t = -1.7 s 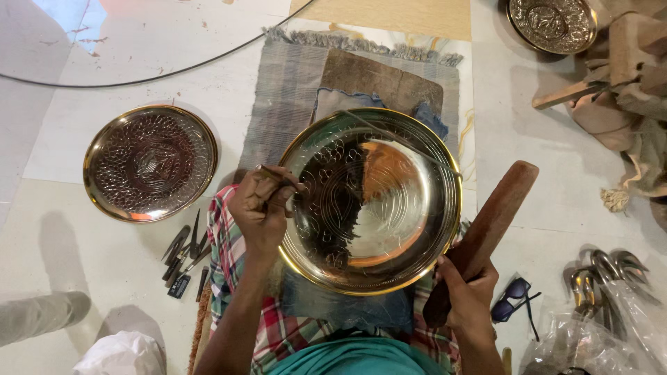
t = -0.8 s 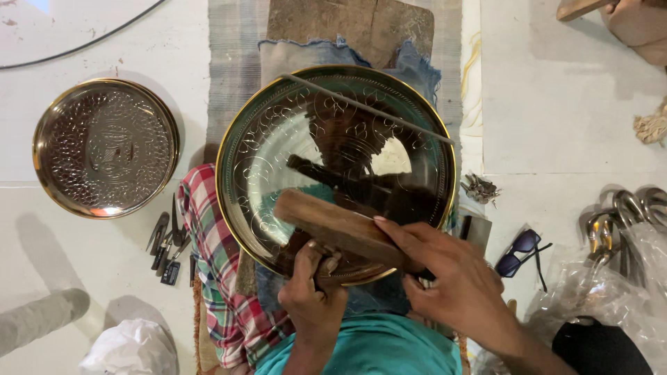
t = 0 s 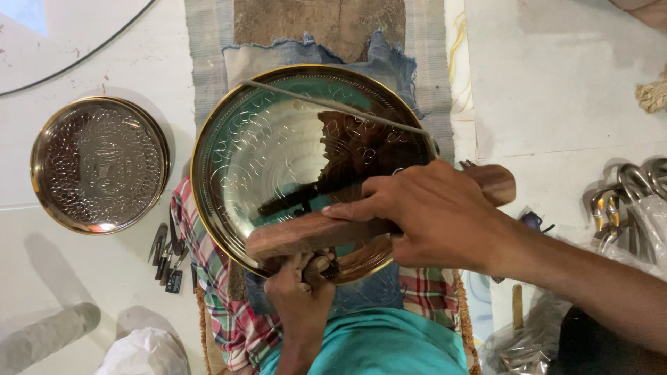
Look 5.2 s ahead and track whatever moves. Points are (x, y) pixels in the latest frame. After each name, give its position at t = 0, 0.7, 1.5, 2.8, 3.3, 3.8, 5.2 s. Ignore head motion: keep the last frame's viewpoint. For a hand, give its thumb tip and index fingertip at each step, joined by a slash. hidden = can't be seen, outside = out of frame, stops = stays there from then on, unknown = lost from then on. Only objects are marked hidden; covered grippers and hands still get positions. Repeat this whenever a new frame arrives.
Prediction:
flat wooden mallet stick: (375, 216) (395, 255) (392, 257) (436, 286) (393, 254) (366, 219) (350, 218)
small metal chisel: (310, 262) (336, 256) (334, 258) (337, 261) (324, 251) (305, 259) (312, 258)
left hand: (315, 261)/(313, 243) (320, 272)/(344, 249) (317, 269)/(340, 247) (329, 271)/(350, 257) (307, 274)/(329, 243) (308, 270)/(296, 249) (306, 271)/(309, 253)
right hand: (387, 231)/(321, 201) (441, 304)/(421, 252) (426, 297)/(413, 247) (429, 323)/(454, 281) (437, 298)/(411, 242) (393, 243)/(332, 203) (376, 239)/(302, 202)

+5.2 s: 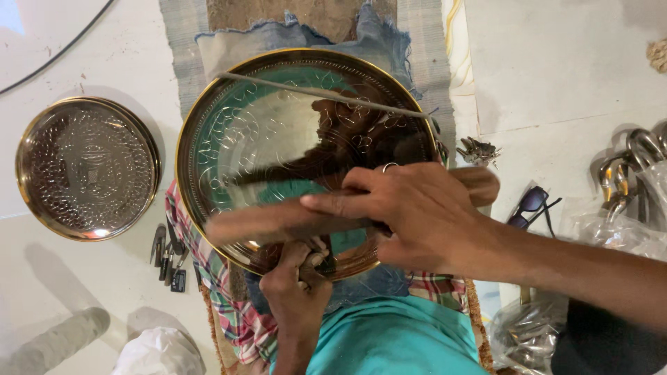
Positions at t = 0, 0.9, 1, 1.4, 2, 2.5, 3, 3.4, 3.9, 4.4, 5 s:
flat wooden mallet stick: (349, 209) (315, 204) (337, 218) (365, 216) (416, 260) (431, 266) (374, 200) (338, 208) (391, 209) (343, 210) (365, 199)
small metal chisel: (314, 250) (300, 244) (305, 243) (322, 243) (344, 244) (349, 251) (320, 242) (311, 245) (297, 222) (298, 234) (313, 228)
left hand: (309, 264)/(311, 245) (303, 250)/(304, 240) (305, 259)/(302, 237) (311, 260)/(326, 238) (313, 259)/(346, 235) (315, 254)/(354, 236) (307, 259)/(320, 232) (309, 263)/(308, 234) (303, 225)/(302, 216) (301, 225)/(301, 215) (313, 235)/(313, 213)
right hand: (378, 229)/(297, 197) (365, 227)/(287, 184) (374, 237)/(296, 211) (421, 265)/(386, 202) (419, 305)/(435, 260) (434, 308)/(455, 267) (426, 250)/(400, 180) (402, 242)/(333, 181) (400, 272)/(413, 210) (405, 248)/(368, 193) (424, 233)/(370, 182)

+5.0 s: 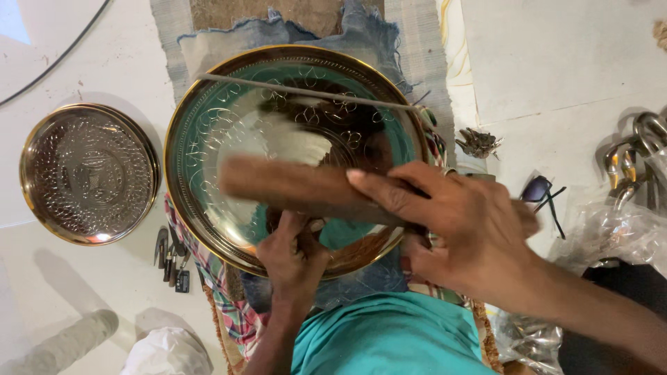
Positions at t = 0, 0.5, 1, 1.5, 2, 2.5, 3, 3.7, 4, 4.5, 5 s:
flat wooden mallet stick: (360, 196) (397, 219) (432, 252) (427, 240) (370, 187) (421, 185) (408, 194) (425, 228) (385, 198) (431, 173) (364, 205)
small metal chisel: (311, 226) (332, 222) (355, 218) (303, 215) (308, 219) (304, 224) (300, 229) (331, 217) (308, 222) (301, 222) (295, 222)
left hand: (311, 233)/(310, 211) (315, 238)/(329, 213) (347, 241)/(356, 211) (296, 219)/(308, 199) (298, 228)/(306, 209) (303, 235)/(298, 213) (297, 229)/(296, 212) (302, 242)/(327, 208) (299, 237)/(307, 210) (294, 240)/(294, 241) (290, 223)/(297, 206)
right hand: (421, 228)/(364, 179) (454, 261)/(421, 206) (456, 297)/(457, 247) (434, 284)/(449, 234) (432, 229)/(403, 169) (427, 216)/(329, 180) (437, 225)/(363, 176) (445, 277)/(451, 223) (453, 237)/(415, 185) (413, 227)/(325, 196) (417, 239)/(365, 183)

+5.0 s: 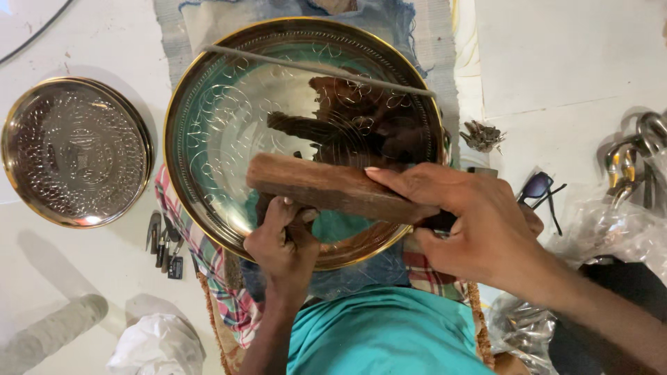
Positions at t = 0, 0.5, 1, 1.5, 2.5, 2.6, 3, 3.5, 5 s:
large engraved brass plate: (303, 144) (303, 144) (303, 144) (303, 144) (303, 144) (303, 144) (303, 144) (303, 144) (329, 140)
flat wooden mallet stick: (370, 195) (390, 195) (413, 228) (379, 185) (432, 195) (373, 164) (531, 190) (474, 269) (475, 160)
small metal chisel: (296, 210) (322, 200) (317, 206) (311, 212) (315, 211) (315, 210) (340, 211) (358, 223) (227, 144)
left hand: (291, 211)/(298, 194) (304, 223)/(321, 193) (308, 231)/(334, 199) (304, 227)/(308, 199) (303, 228)/(306, 201) (305, 229)/(313, 203) (313, 228)/(340, 204) (328, 228)/(363, 209) (233, 139)/(230, 130)
right hand: (422, 231)/(372, 172) (447, 235)/(424, 178) (453, 269)/(446, 223) (454, 236)/(420, 171) (450, 224)/(377, 184) (436, 219)/(416, 139) (471, 242)/(477, 207) (455, 294)/(478, 267) (432, 174)/(445, 171)

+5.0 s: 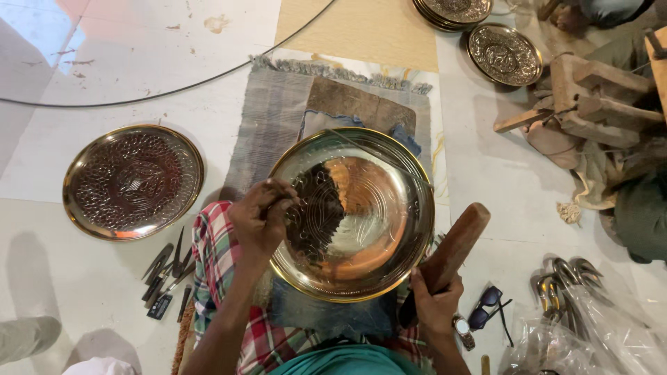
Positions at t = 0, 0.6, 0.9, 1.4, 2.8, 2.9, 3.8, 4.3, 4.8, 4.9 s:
flat wooden mallet stick: (446, 260) (438, 293) (403, 273) (335, 251) (408, 333) (412, 335) (377, 253) (404, 319) (421, 328) (391, 311)
small metal chisel: (281, 195) (313, 253) (321, 267) hidden (366, 287) (369, 294) (317, 289) (350, 263) (362, 283) (356, 278)
left hand: (286, 193)/(288, 186) (320, 270)/(319, 246) (317, 282)/(321, 258) (315, 291)/(318, 272) (353, 296)/(385, 298) (348, 295)/(379, 297) (319, 295)/(320, 272) (326, 280)/(354, 253) (344, 280)/(373, 281) (353, 284)/(372, 285)
right hand: (413, 266)/(423, 266) (407, 323)/(415, 309) (409, 320)/(422, 279) (404, 293)/(359, 237) outside/(436, 343) outside/(435, 340) (406, 292)/(369, 242) (395, 367)/(413, 326) (399, 350)/(430, 324) (389, 353)/(411, 322)

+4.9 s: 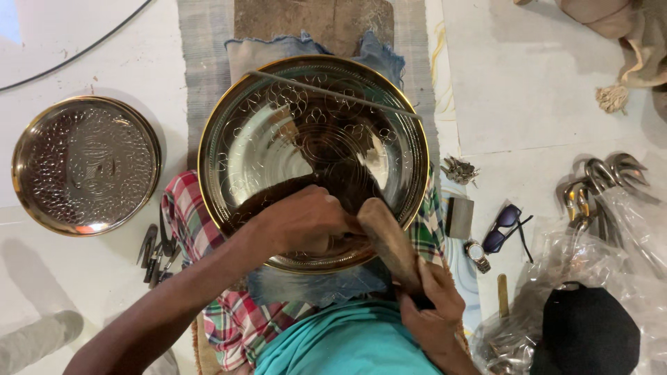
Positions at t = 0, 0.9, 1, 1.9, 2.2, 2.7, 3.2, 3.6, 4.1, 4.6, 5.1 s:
flat wooden mallet stick: (396, 252) (359, 217) (363, 190) (327, 196) (332, 208) (331, 191) (395, 179) (332, 178) (351, 205) (394, 226) (431, 247)
small metal chisel: (349, 231) (318, 233) (320, 220) (308, 228) (312, 239) (321, 226) (319, 219) (313, 223) (325, 232) (349, 225) (352, 237)
left hand: (347, 239)/(368, 236) (308, 244)/(324, 219) (308, 249)/(320, 213) (307, 241)/(305, 219) (314, 242)/(306, 216) (317, 245)/(323, 216) (310, 244)/(318, 211) (311, 246)/(310, 213) (316, 238)/(332, 219) (328, 239)/(358, 222) (335, 247)/(368, 239)
right hand: (399, 292)/(418, 262) (419, 261)/(390, 213) (398, 238)/(385, 189) (389, 233)/(347, 179) (386, 233)/(324, 195) (389, 224)/(350, 179) (424, 235)/(419, 183) (398, 222)/(360, 163) (420, 239)/(370, 189) (413, 278)/(417, 224) (410, 281)/(437, 239)

